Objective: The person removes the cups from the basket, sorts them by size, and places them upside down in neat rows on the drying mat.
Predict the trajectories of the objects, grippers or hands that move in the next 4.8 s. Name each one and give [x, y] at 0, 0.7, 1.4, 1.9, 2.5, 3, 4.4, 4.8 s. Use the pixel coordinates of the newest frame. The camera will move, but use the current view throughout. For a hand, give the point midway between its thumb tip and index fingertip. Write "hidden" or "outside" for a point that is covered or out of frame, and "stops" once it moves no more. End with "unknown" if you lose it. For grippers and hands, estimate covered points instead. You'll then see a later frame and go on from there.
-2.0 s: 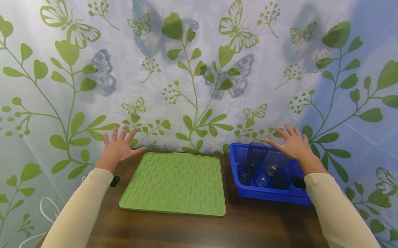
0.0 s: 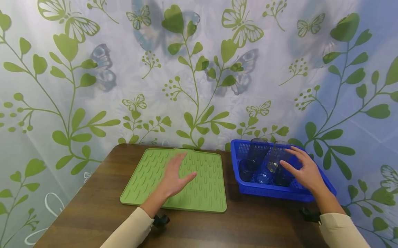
small smoky gray glass: [284, 176] [284, 176] [284, 176] [284, 176] [284, 176] [287, 178] [269, 169] [257, 170]
left hand: [193, 163] [205, 171] [209, 178] [209, 179] [212, 180] [219, 175] [224, 172] [223, 171]
right hand: [288, 157] [292, 163] [293, 171] [292, 174] [291, 179] [294, 177] [268, 167] [257, 169]

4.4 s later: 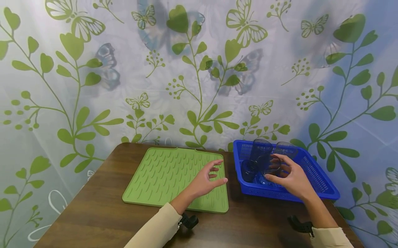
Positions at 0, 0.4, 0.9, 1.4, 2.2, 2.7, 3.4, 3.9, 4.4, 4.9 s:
small smoky gray glass: [272, 167] [261, 168] [249, 168] [235, 169] [231, 170] [227, 169] [220, 171] [218, 174] [214, 174] [208, 176]
left hand: [228, 170] [228, 169] [228, 169] [228, 168] [229, 168] [225, 167] [216, 169] [214, 172] [210, 173] [200, 175]
right hand: [271, 166] [261, 167] [248, 168] [237, 170] [229, 172] [230, 169] [228, 171] [224, 174] [220, 174] [214, 175]

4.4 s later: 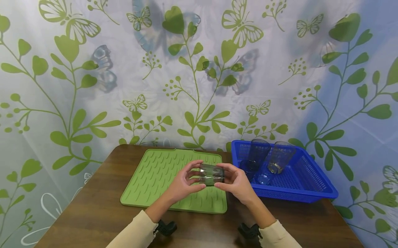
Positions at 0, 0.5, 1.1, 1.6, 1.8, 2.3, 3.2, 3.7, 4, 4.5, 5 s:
small smoky gray glass: [211, 175] [206, 177] [200, 178] [193, 176] [192, 175] [188, 172] [179, 167] [173, 164] [170, 162] [165, 160] [164, 159]
left hand: [207, 174] [198, 176] [183, 180] [169, 181] [162, 183] [145, 187] [137, 192] stops
right hand: [218, 175] [212, 176] [206, 177] [200, 175] [198, 173] [195, 170] [186, 164] [179, 160] [175, 158] [168, 156] [166, 154]

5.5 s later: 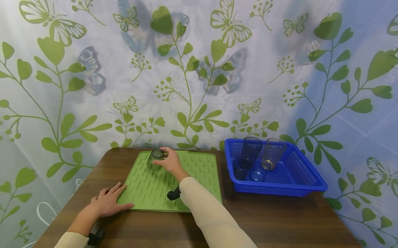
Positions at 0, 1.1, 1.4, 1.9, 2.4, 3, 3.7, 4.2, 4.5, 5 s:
right hand: [158, 155] [156, 157] [156, 157] [155, 156] [154, 157] [154, 157] [163, 156] [175, 157] [182, 158] [197, 166]

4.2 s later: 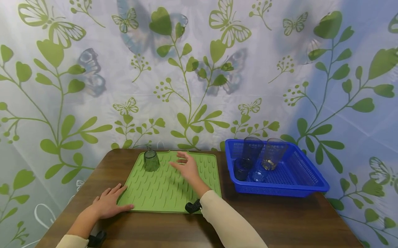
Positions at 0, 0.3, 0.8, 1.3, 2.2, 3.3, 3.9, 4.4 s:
right hand: [175, 157] [182, 159] [197, 166] [225, 167] [266, 151] [270, 159] [269, 164] [269, 167]

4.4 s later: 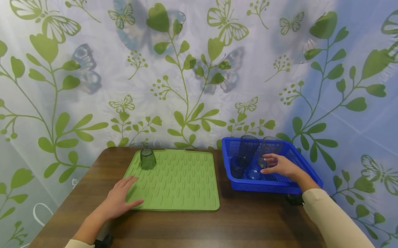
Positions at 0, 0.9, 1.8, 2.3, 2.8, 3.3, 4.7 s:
small clear bluish glass: [254, 170] [254, 170] [259, 171] [259, 166] [256, 162] [240, 159] [210, 162]
left hand: [143, 190] [165, 190] [176, 192] [185, 183] [193, 176] [200, 167] [207, 161]
right hand: [265, 164] [262, 168] [262, 169] [261, 162] [257, 158] [242, 154] [214, 163]

